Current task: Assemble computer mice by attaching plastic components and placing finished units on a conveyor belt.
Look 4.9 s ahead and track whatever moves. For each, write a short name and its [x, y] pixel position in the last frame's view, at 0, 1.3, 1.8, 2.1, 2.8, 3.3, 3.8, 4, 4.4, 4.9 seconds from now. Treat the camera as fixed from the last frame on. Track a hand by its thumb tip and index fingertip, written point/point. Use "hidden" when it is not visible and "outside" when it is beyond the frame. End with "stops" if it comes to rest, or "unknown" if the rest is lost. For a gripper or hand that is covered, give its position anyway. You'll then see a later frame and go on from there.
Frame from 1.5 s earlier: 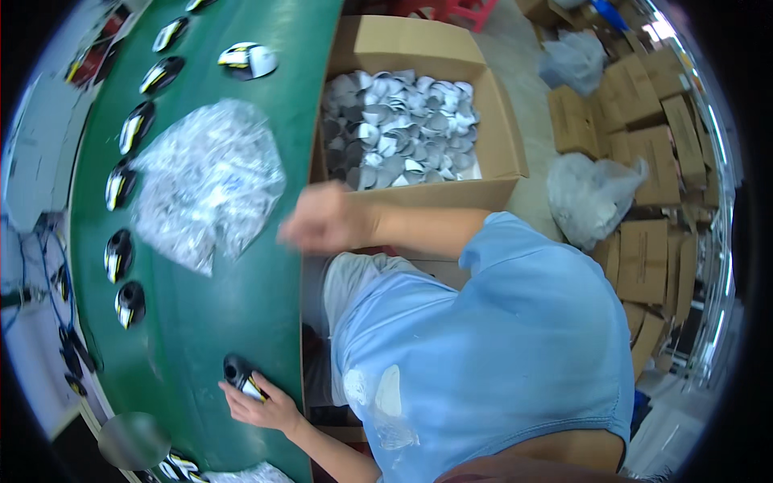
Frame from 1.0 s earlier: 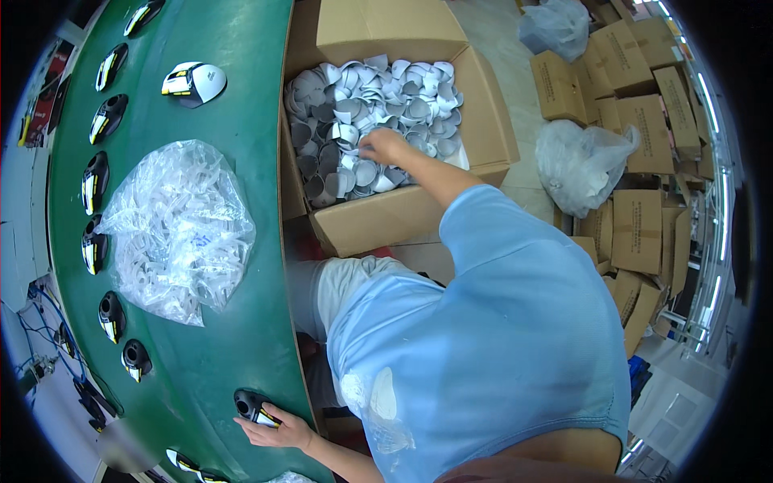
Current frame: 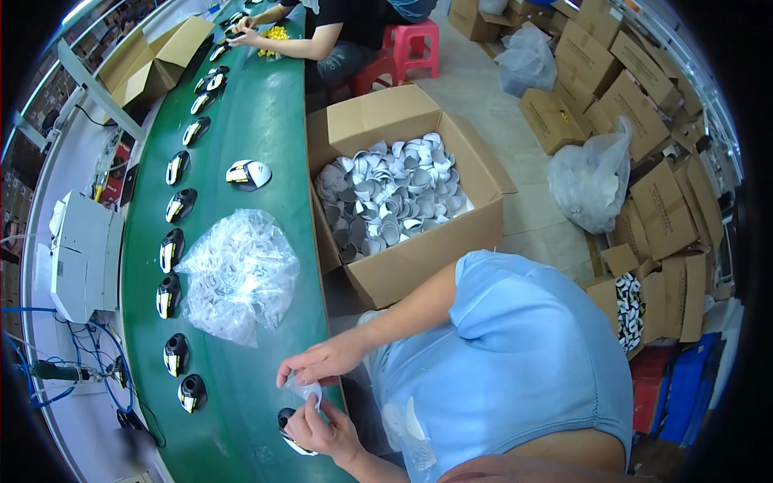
black, white and yellow mouse: [297, 432] [308, 417] [311, 418] [310, 420] [309, 419] [310, 417] [309, 417] [312, 415] [313, 416] [319, 414]
white plastic mouse cover: [304, 389] [297, 412] [302, 413] [301, 415] [301, 412] [301, 408] [302, 409] [304, 407] [306, 408] [314, 407]
left hand: [322, 396]/[314, 394] [323, 407]/[289, 425] [322, 404]/[291, 423] [322, 404]/[290, 423] [318, 405]/[287, 423] [315, 404]/[288, 418] [321, 405]/[290, 421] [321, 405]/[291, 421] [324, 403]/[292, 421] [333, 401]/[298, 419]
right hand: [303, 386]/[284, 387] [309, 404]/[288, 418] [311, 407]/[296, 415] [309, 409]/[296, 415] [309, 404]/[296, 411] outside/[220, 482] [321, 412]/[288, 418] [324, 411]/[293, 415] [320, 405]/[294, 414] [320, 402]/[302, 409]

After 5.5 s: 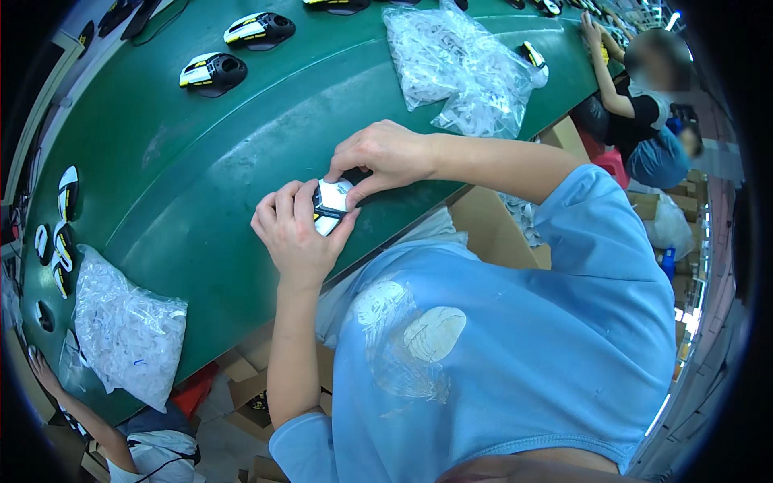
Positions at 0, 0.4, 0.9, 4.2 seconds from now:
black, white and yellow mouse: [331, 205] [317, 200] [314, 211] [102, 184]
right hand: [354, 205]/[335, 178] [347, 200]/[325, 176] [219, 182]/[201, 108] [375, 178]/[375, 172]

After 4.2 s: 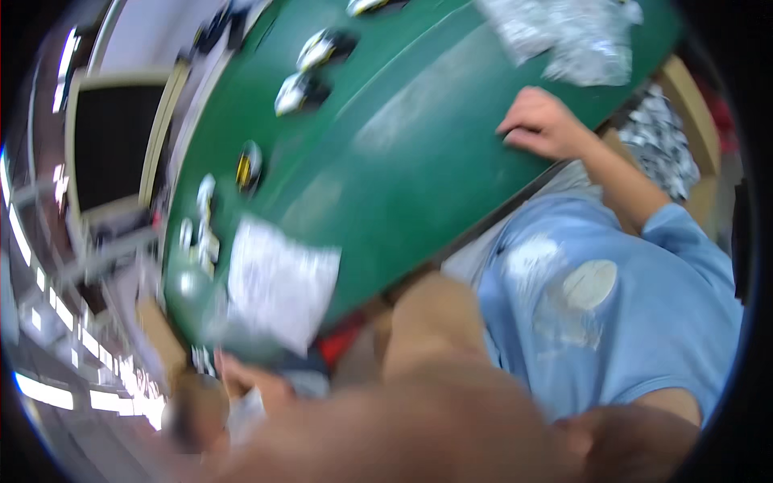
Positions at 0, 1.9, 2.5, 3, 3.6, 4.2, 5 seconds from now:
black, white and yellow mouse: [302, 93] [302, 93] [302, 93] [302, 93] [302, 93] [267, 180] [422, 168]
left hand: [154, 379]/[120, 431] outside outside [283, 433]/[270, 422] [181, 213]/[141, 203] [283, 172]/[256, 169] [443, 175]/[403, 153]

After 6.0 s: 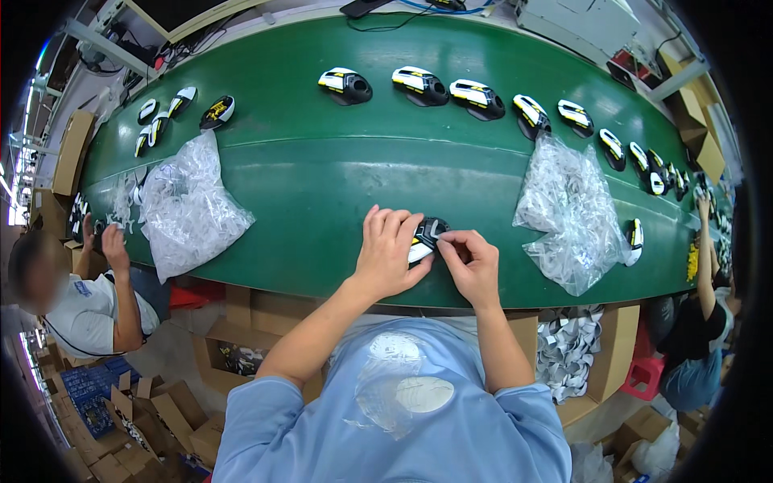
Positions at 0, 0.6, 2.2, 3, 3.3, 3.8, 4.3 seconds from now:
black, white and yellow mouse: [422, 239] [418, 241] [406, 239] [422, 244] stops
white plastic mouse cover: hidden hidden [553, 317] [453, 236] [443, 238] [446, 245] [441, 245]
right hand: [443, 245]/[443, 238] [439, 253]/[438, 241] [564, 311]/[567, 305] [449, 255]/[450, 216] [445, 259]/[436, 225] [444, 263]/[439, 229] [445, 263]/[438, 232]

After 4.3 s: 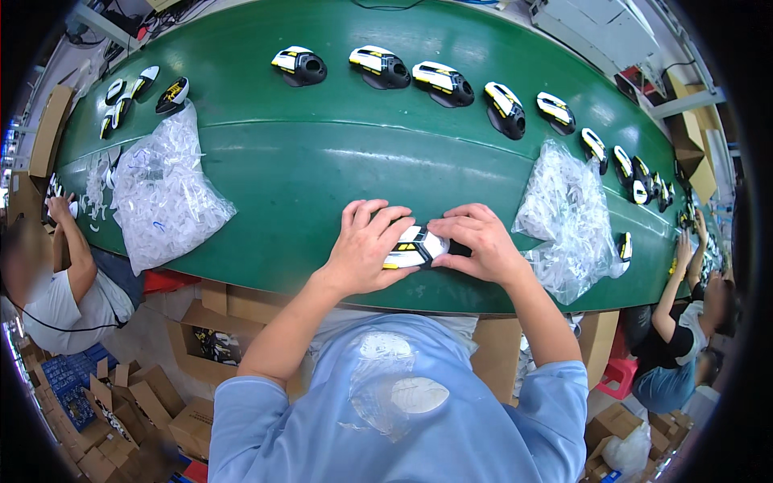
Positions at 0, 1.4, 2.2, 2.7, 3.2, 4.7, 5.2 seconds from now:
black, white and yellow mouse: [412, 246] [420, 237] [413, 236] [394, 247] [399, 256] [381, 252] [379, 251]
white plastic mouse cover: [436, 244] [435, 232] [431, 230] [409, 246] [432, 259] [415, 255] [413, 253]
left hand: [412, 265]/[411, 221] [430, 257]/[425, 218] [428, 260]/[407, 203] [409, 252]/[389, 202] [401, 269]/[385, 233] [397, 272]/[373, 226] [390, 270]/[373, 233]
right hand: [439, 262]/[435, 230] [442, 253]/[436, 225] [383, 151]/[408, 43] [341, 178]/[344, 123] [411, 301]/[398, 237] [399, 293]/[375, 234] [390, 278]/[387, 240]

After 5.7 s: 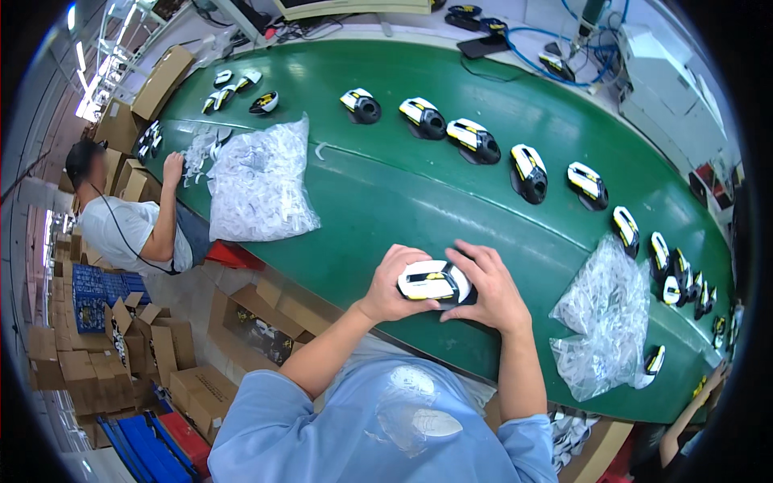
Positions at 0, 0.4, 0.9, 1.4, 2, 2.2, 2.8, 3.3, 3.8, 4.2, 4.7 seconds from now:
black, white and yellow mouse: [434, 284] [438, 118] [436, 94] stops
white plastic mouse cover: [460, 284] [461, 118] [451, 88] stops
black, white and yellow mouse: [423, 117] [421, 124] [420, 131] [447, 287] [457, 297] stops
small clear plastic strip: hidden hidden hidden hidden [577, 291] [491, 298] [463, 291] [465, 289] [455, 291] [457, 286] [471, 297]
left hand: [437, 303]/[427, 258] [453, 136]/[424, 97] [421, 152]/[413, 112] [437, 300]/[436, 257] [452, 311]/[454, 269] [458, 314]/[461, 270] [457, 316]/[458, 274] [457, 313]/[466, 271] stops
right hand: [443, 318]/[449, 256] [450, 283]/[464, 245] [443, 283]/[449, 260] [602, 283]/[611, 278] [573, 297]/[578, 274] [494, 303]/[492, 271] [465, 301]/[472, 297] [464, 299]/[471, 297] [453, 305]/[459, 300] [460, 298]/[465, 292] [477, 307]/[481, 300]

